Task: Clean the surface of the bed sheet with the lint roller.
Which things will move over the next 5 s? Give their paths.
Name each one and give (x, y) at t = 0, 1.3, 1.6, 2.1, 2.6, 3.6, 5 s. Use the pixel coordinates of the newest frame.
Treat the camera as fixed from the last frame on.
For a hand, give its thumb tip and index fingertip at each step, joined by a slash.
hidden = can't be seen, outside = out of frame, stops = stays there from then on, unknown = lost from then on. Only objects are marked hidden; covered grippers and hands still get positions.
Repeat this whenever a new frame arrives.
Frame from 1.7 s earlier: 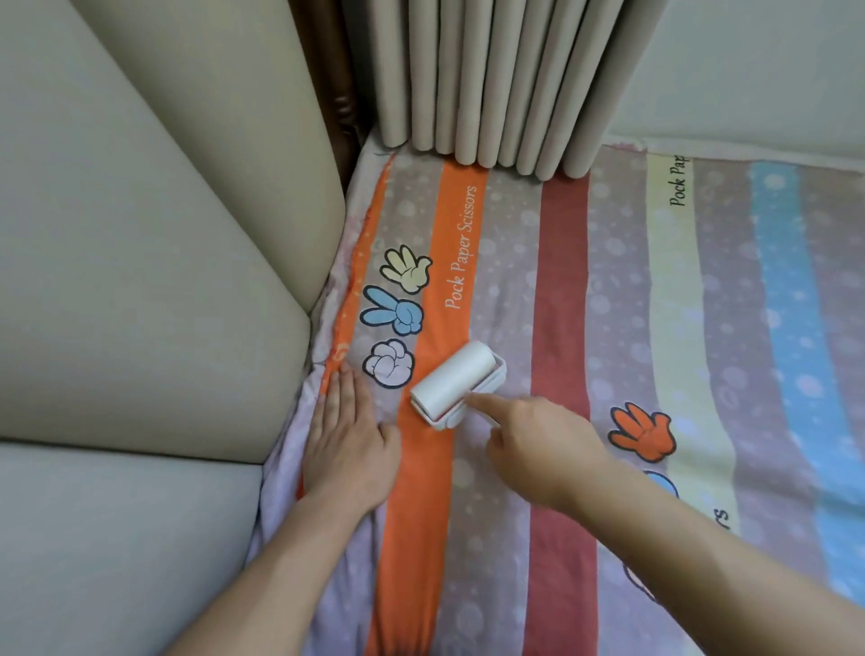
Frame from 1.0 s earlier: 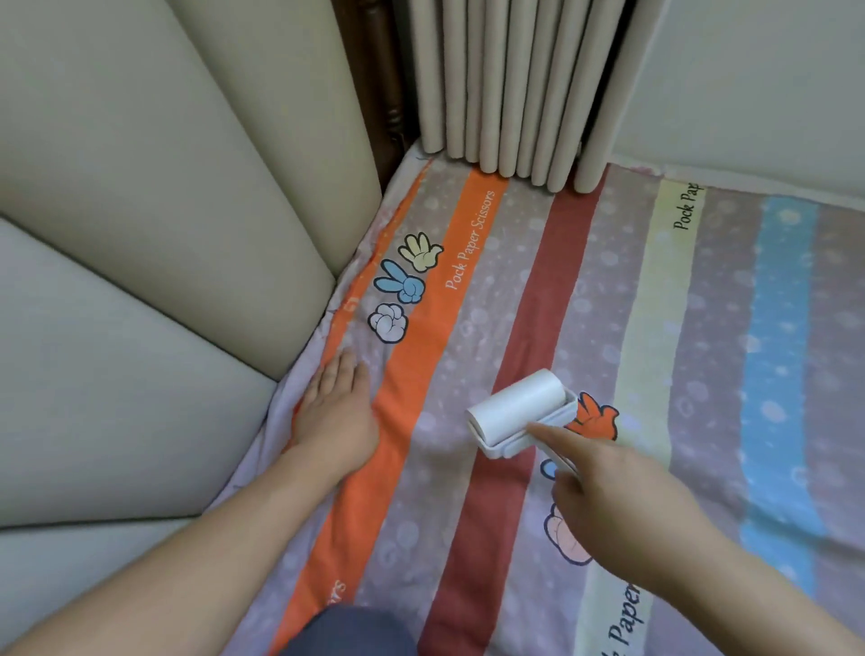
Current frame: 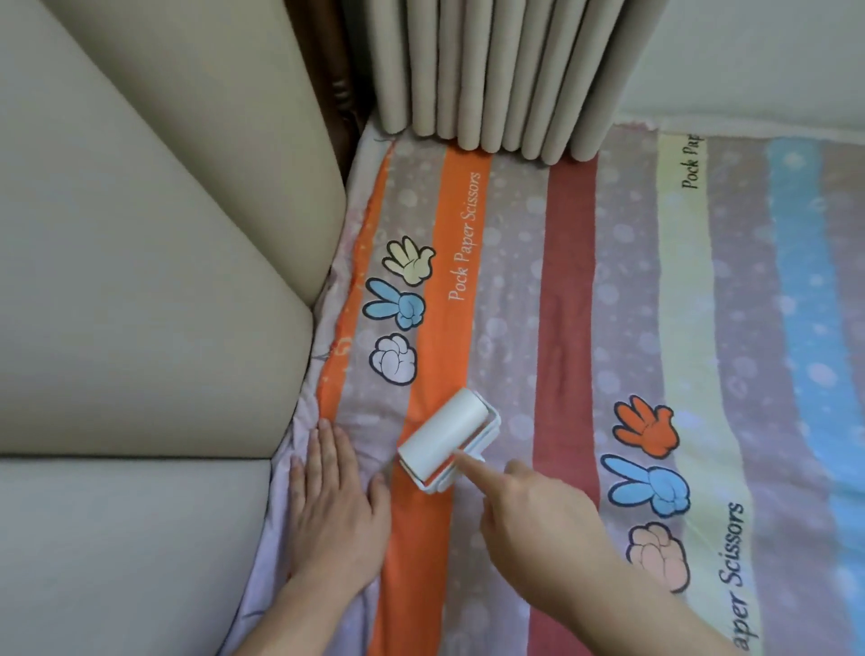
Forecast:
white lint roller: (449, 441) (514, 404) (523, 420) (663, 604) (735, 564) (789, 606) (681, 404)
left hand: (374, 484)/(332, 448) (441, 467)/(403, 406) (438, 462)/(402, 406) (441, 459)/(414, 402) (558, 493)/(529, 424) (593, 514)/(577, 451) (624, 487)/(565, 415)
right hand: (492, 488)/(459, 434) (545, 455)/(512, 403) (552, 471)/(521, 427) outside/(660, 592) (828, 638)/(751, 577) outside/(777, 592) (731, 448)/(684, 399)

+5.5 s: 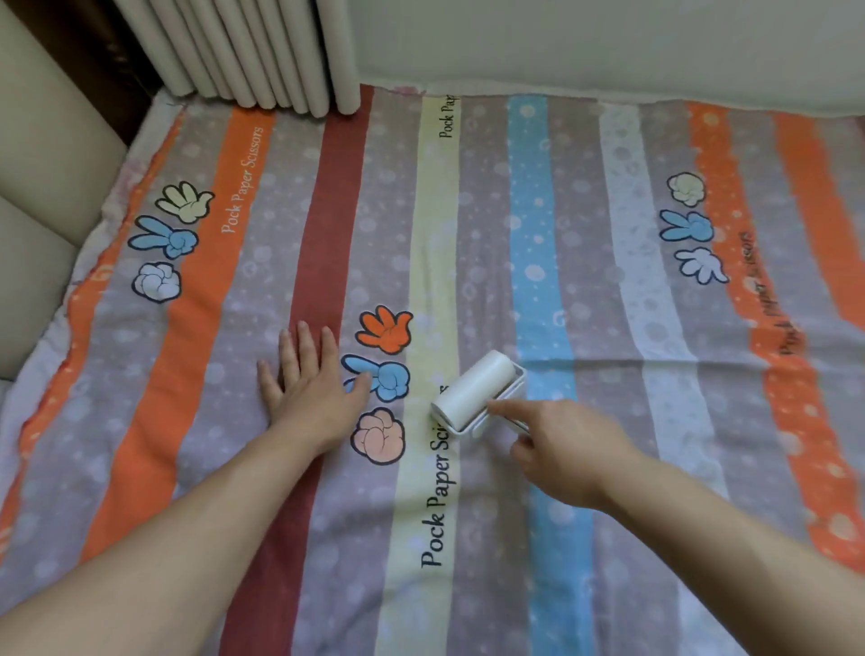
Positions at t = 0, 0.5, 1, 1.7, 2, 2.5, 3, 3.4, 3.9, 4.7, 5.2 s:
white lint roller: (480, 394) (572, 413) (497, 277) (649, 429) (720, 455) (564, 246) (616, 326) (687, 392) (843, 493) (665, 277) (782, 386)
left hand: (363, 371)/(321, 326) (451, 393)/(423, 323) (488, 413)/(417, 312) (528, 388)/(470, 334) (555, 399)/(511, 337) (571, 412)/(505, 315) (546, 367)/(505, 315) (546, 362)/(507, 314) (639, 380)/(578, 328) (657, 383)/(585, 319) (642, 360)/(577, 322)
right hand: (517, 427)/(481, 391) (646, 441)/(582, 414) (520, 316)/(497, 294) (691, 476)/(641, 432) (803, 491)/(722, 458) (595, 280)/(566, 250) (659, 361)/(619, 334) (740, 432)/(685, 395) outside/(839, 495) (695, 322)/(661, 289) (816, 427)/(775, 383)

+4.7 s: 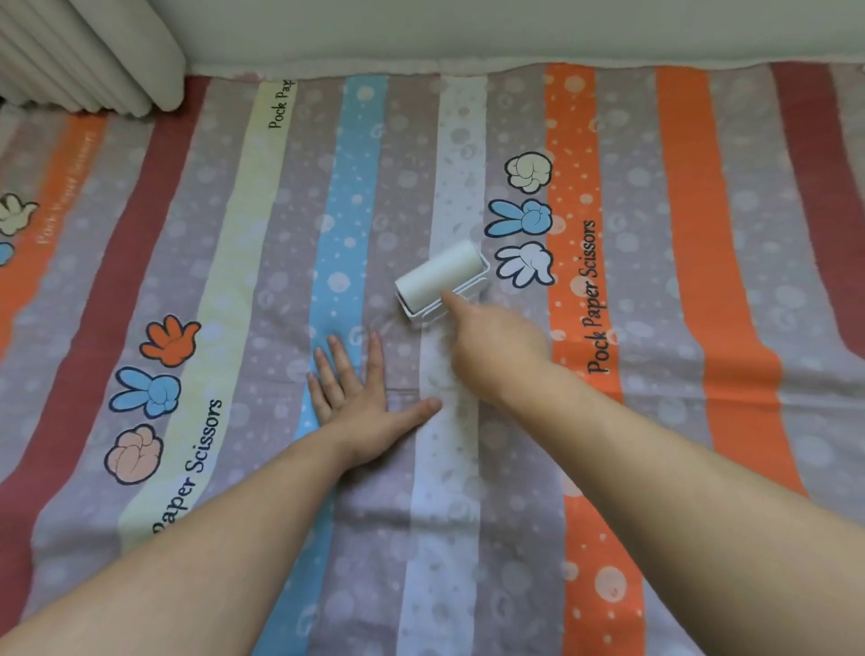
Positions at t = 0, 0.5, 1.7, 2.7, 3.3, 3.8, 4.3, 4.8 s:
white lint roller: (443, 283) (536, 415) (524, 252) (781, 530) (610, 261) (675, 344) (848, 498) outside
left hand: (442, 402)/(371, 330) (426, 376)/(375, 331) (511, 410)/(464, 299) (592, 401)/(546, 324) (559, 337)/(534, 281) (556, 338)/(535, 282) (659, 401)/(629, 336) (705, 421)/(653, 331)
right hand: (472, 334)/(447, 295) (563, 467)/(532, 411) (554, 287)/(529, 253) (850, 573)/(782, 543) (644, 301)/(608, 263) (722, 390)/(676, 343) outside/(825, 486) outside

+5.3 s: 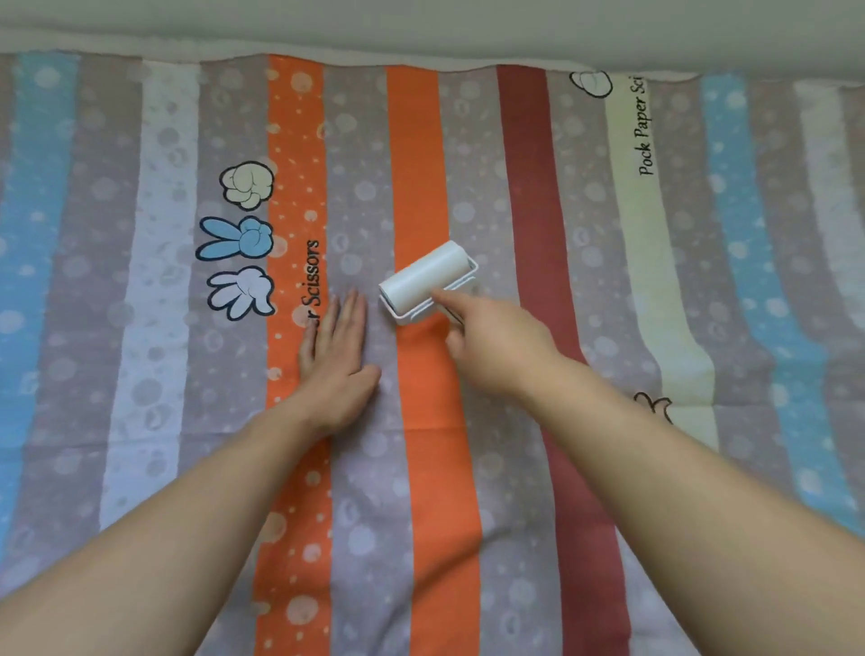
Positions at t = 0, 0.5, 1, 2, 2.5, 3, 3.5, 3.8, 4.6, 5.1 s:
white lint roller: (428, 281) (513, 396) (647, 537) (566, 314) (678, 453) (796, 536) (666, 296) (642, 304) (753, 434) outside
left hand: (365, 371)/(358, 292) (402, 360)/(361, 295) (521, 422)/(479, 353) (496, 363)/(462, 307) (534, 362)/(477, 314) (599, 406)/(564, 352) (584, 349)/(549, 301) (574, 353)/(541, 302) (622, 396)/(607, 344) (684, 431)/(660, 383)
right hand: (454, 325)/(428, 279) (544, 440)/(507, 389) (696, 582)/(644, 538) (602, 353)/(568, 313) (726, 497)/(674, 461) (864, 565)/(797, 537) (700, 334)/(659, 294) (679, 347)/(643, 307) (800, 477)/(748, 429) outside

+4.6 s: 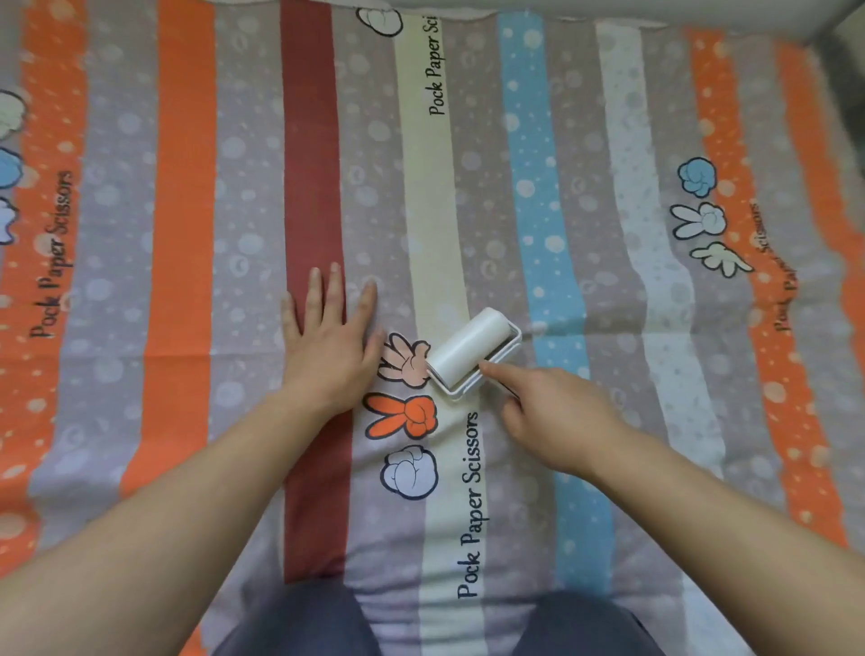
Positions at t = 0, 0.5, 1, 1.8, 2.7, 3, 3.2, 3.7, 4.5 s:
white lint roller: (474, 353) (591, 431) (508, 219) (563, 330) (725, 330) (601, 235) (623, 260) (735, 368) (661, 215)
left hand: (377, 325)/(368, 276) (431, 357)/(420, 314) (425, 307)/(416, 258) (461, 302)/(416, 244) (573, 332)/(526, 266) (575, 326)/(512, 265) (544, 311)/(511, 266) (552, 311)/(516, 268) (608, 299)/(571, 239)
right hand: (507, 391)/(475, 350) (640, 462)/(592, 433) (539, 258)/(509, 214) (599, 363)/(565, 324) (775, 369)/(726, 330) (621, 267)/(596, 232) (653, 300)/(620, 264) (772, 404)/(732, 363) (691, 252)/(661, 219)

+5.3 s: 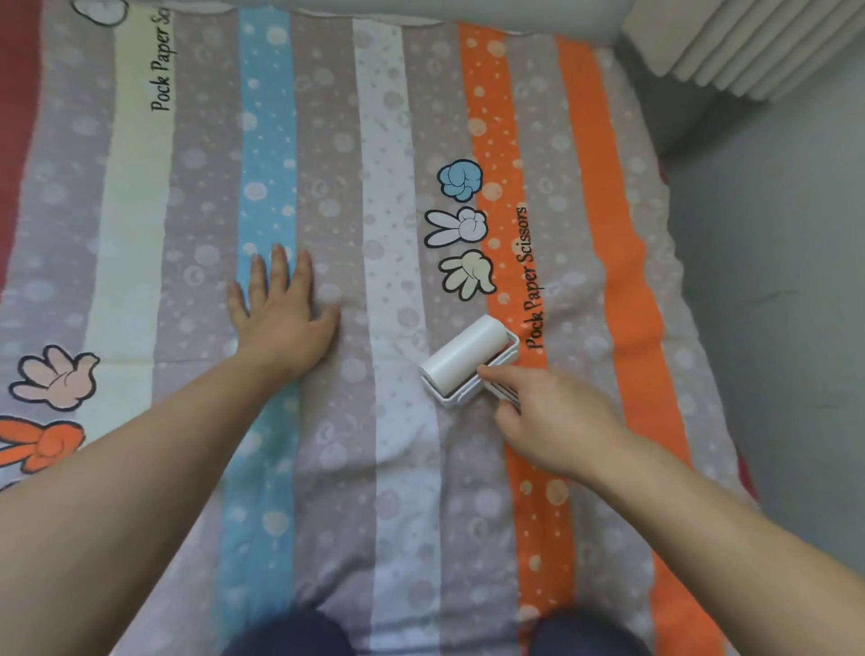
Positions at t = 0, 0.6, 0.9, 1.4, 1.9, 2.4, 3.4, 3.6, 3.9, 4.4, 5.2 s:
white lint roller: (470, 363) (601, 426) (517, 252) (574, 347) (719, 437) (590, 247) (758, 324) (699, 265) (673, 288) (796, 411) (757, 471)
left hand: (332, 302)/(301, 249) (445, 351)/(425, 281) (454, 327)/(421, 266) (454, 313)/(420, 265) (543, 335)/(514, 277) (568, 344)/(511, 262) (619, 355)/(565, 257) (617, 356)/(565, 260) (624, 335)/(570, 262) (632, 402)/(609, 331) (651, 476)/(580, 387)
right hand: (504, 397)/(471, 354) (667, 449)/(612, 423) (553, 291)/(523, 254) (608, 384)/(573, 341) (797, 476)/(719, 440) (616, 294)/(591, 254) (838, 371)/(779, 328) (749, 304)/(710, 265) (704, 324)/(673, 291) (857, 447)/(802, 411) (814, 507)/(763, 465)

